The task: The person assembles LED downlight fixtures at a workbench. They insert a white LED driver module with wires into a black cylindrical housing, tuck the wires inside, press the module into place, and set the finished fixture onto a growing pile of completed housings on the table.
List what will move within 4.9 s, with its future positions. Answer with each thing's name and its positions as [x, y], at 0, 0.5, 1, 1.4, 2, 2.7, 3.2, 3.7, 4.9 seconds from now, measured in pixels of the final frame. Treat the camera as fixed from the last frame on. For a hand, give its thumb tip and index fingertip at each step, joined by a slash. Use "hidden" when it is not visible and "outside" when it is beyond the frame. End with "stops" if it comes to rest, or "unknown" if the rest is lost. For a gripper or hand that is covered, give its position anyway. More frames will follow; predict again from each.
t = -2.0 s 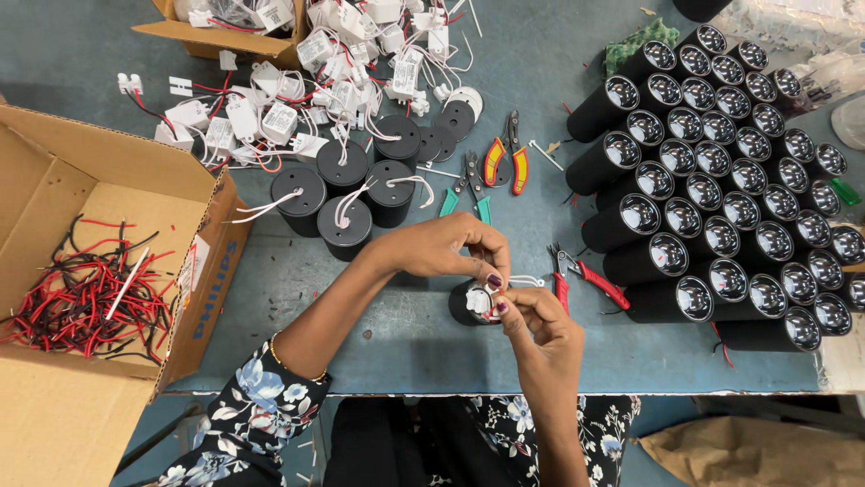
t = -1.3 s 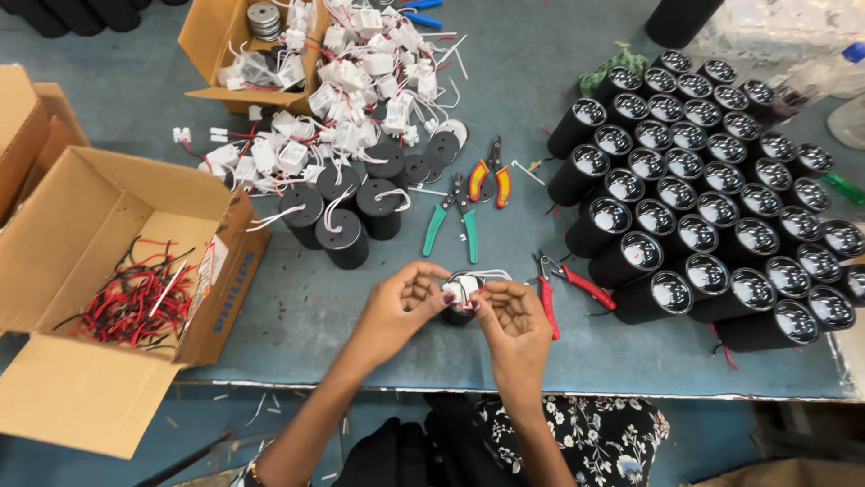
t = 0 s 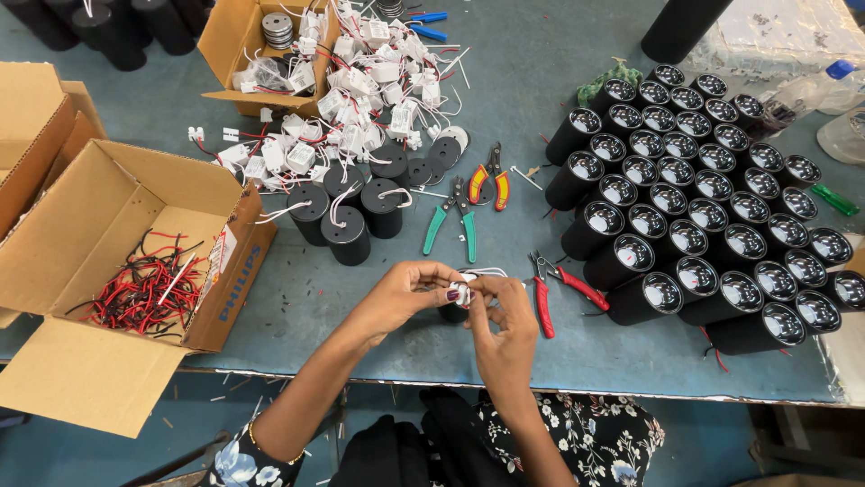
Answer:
black cylindrical housing: [456, 303] [461, 303] [462, 300] [461, 299] [467, 289] [474, 292] [478, 288] [479, 292] [484, 281]
white LED driver with wires: [459, 292] [466, 297] [466, 295] [465, 294] [468, 281] [471, 283] [477, 277] [479, 279] [487, 274]
left hand: [456, 296]/[464, 286] [456, 304]/[465, 294] [454, 301]/[465, 289] [457, 296]/[467, 287] [458, 286]/[454, 269] [461, 276]/[461, 272] [458, 280]/[464, 255] [468, 284]/[475, 263] [476, 275]/[491, 253]
right hand: [472, 294]/[470, 284] [489, 297]/[475, 282] [487, 300]/[471, 283] [484, 292]/[470, 283] [503, 278]/[498, 259] [480, 291]/[480, 273] [476, 284]/[469, 266] [476, 286]/[471, 269] [482, 286]/[477, 265]

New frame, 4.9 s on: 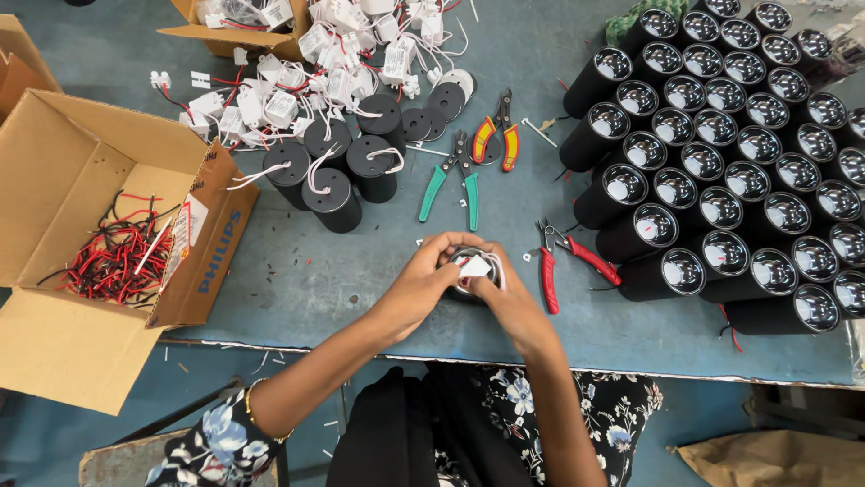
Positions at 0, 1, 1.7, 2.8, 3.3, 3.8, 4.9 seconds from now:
black cylindrical housing: [470, 276] [489, 297] [489, 301] [488, 299] [488, 296] [480, 302] [487, 307]
white LED driver with wires: [474, 268] [490, 293] [493, 298] [487, 299] [488, 296] [480, 298] [487, 304]
left hand: [461, 271]/[480, 245] [476, 280]/[469, 272] [481, 288]/[466, 278] [480, 280]/[483, 274] [478, 279]/[481, 274] [471, 280]/[476, 268] [471, 294]/[492, 280]
right hand: [468, 282]/[464, 255] [458, 300]/[506, 274] [457, 305]/[507, 278] [465, 310]/[501, 280] [472, 317]/[497, 281] [464, 315]/[488, 279] [479, 327]/[492, 291]

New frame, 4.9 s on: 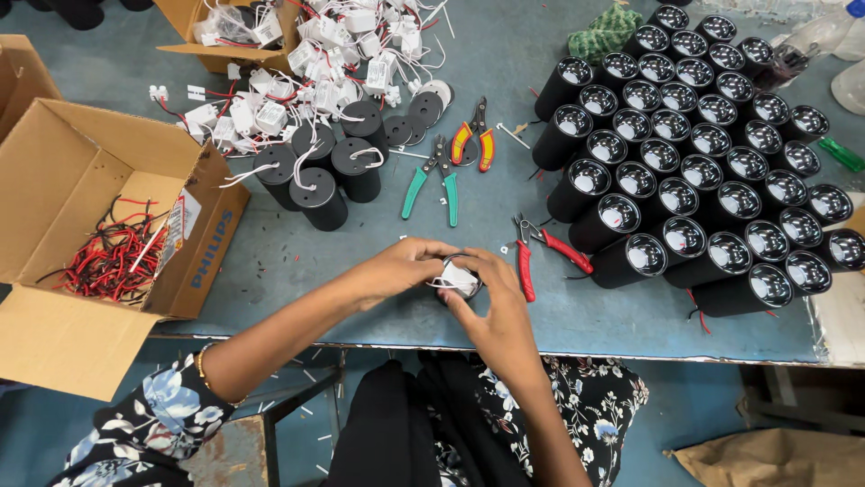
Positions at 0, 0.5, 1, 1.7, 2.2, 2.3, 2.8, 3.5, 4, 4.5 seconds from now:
white LED driver with wires: [458, 277] [457, 268] [458, 261] [457, 263] [458, 260] [459, 258] [459, 258] [459, 255] [450, 271] [452, 270]
left hand: [444, 270]/[465, 260] [443, 270]/[468, 263] [436, 267]/[463, 258] [432, 273]/[456, 258] [432, 271]/[456, 254] [432, 270]/[456, 254] [432, 269]/[456, 255] [430, 248]/[448, 232] [426, 91]/[399, 71] [431, 107]/[424, 87]
right hand: [449, 294]/[460, 262] [449, 277]/[457, 247] [450, 271]/[446, 242] [445, 261]/[447, 245] [445, 268]/[445, 249] [445, 267]/[446, 249] [446, 263]/[447, 247] [446, 261]/[450, 243] [456, 279]/[461, 264] [473, 271]/[469, 261]

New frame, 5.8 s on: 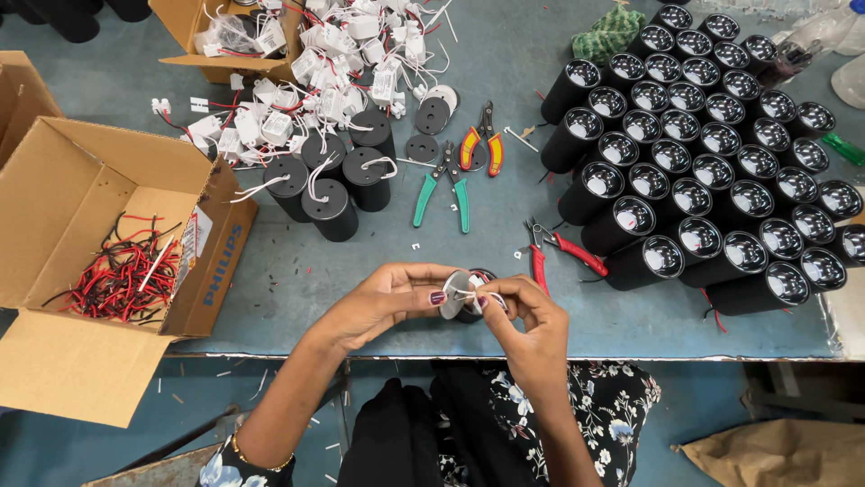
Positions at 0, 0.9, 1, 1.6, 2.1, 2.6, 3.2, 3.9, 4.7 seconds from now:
black cylindrical housing: [472, 300] [472, 300] [472, 300] [472, 300] [472, 300] [472, 300] [482, 304] [477, 320] [472, 302]
white LED driver with wires: [476, 288] [481, 296] [482, 297] [483, 299] [483, 299] [484, 300] [486, 302] [484, 317] hidden
black round end cap: [456, 294] [474, 283] [481, 282] [504, 275] [501, 269] [496, 290] [507, 295] [496, 300] [463, 293]
left hand: [436, 294]/[463, 276] [464, 281]/[476, 264] [469, 280]/[477, 261] [489, 271]/[487, 263] [487, 266]/[482, 259] [482, 270]/[480, 254] [488, 339]/[501, 268] [502, 344]/[477, 287] [449, 333]/[504, 305]
right hand: [483, 302]/[480, 293] [488, 294]/[484, 279] [494, 291]/[489, 280] [520, 292]/[514, 275] [516, 291]/[514, 273] [486, 314]/[509, 295] [501, 319]/[507, 275] [504, 330]/[501, 280] [469, 327]/[467, 274]

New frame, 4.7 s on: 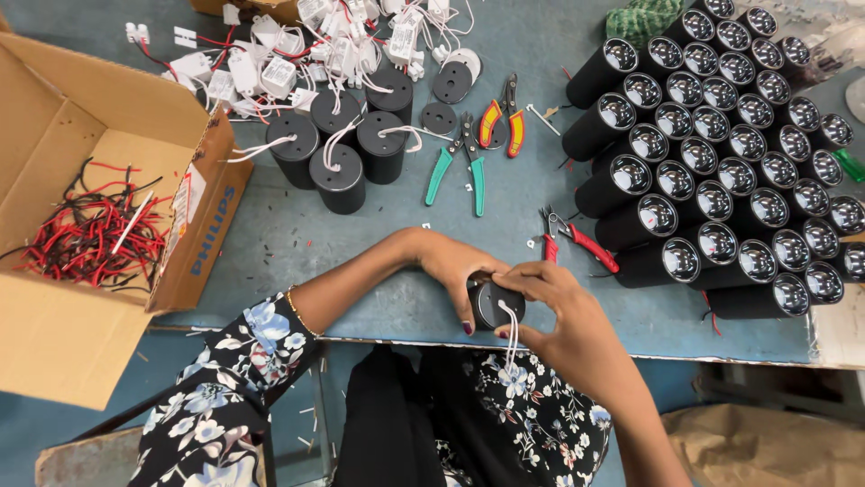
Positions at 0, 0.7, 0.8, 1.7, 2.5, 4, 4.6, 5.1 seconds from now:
black cylindrical housing: [491, 302] [478, 273] [478, 273] [483, 276] stops
black round end cap: [500, 303] [477, 259] [474, 256] [480, 266] [471, 265] [474, 268] stops
left hand: [467, 333]/[522, 306] [448, 303]/[500, 279] [449, 302]/[501, 276] [454, 307]/[505, 279] [451, 308]/[515, 276] [455, 308]/[508, 287] [456, 308]/[517, 280] [455, 306]/[507, 284]
right hand: [497, 335]/[499, 279] [457, 286]/[484, 236] [455, 286]/[470, 234] [471, 281]/[489, 245] [471, 297]/[467, 247] [479, 298]/[473, 248] [486, 306]/[465, 254] [481, 298]/[475, 248]

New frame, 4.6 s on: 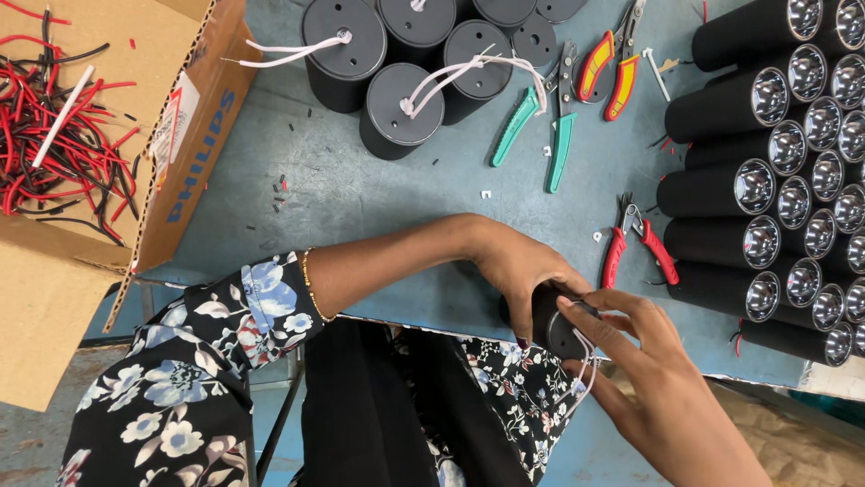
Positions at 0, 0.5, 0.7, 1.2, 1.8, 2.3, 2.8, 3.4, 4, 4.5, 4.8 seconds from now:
right hand: [573, 376]/[562, 308] [571, 366]/[575, 302] [560, 357]/[589, 297] [575, 369]/[574, 301] [555, 352]/[596, 296] [581, 365]/[594, 298] [557, 351]/[584, 293] [570, 355]/[589, 293] [571, 365]/[583, 290] [552, 338]/[608, 312] [553, 348]/[578, 297]

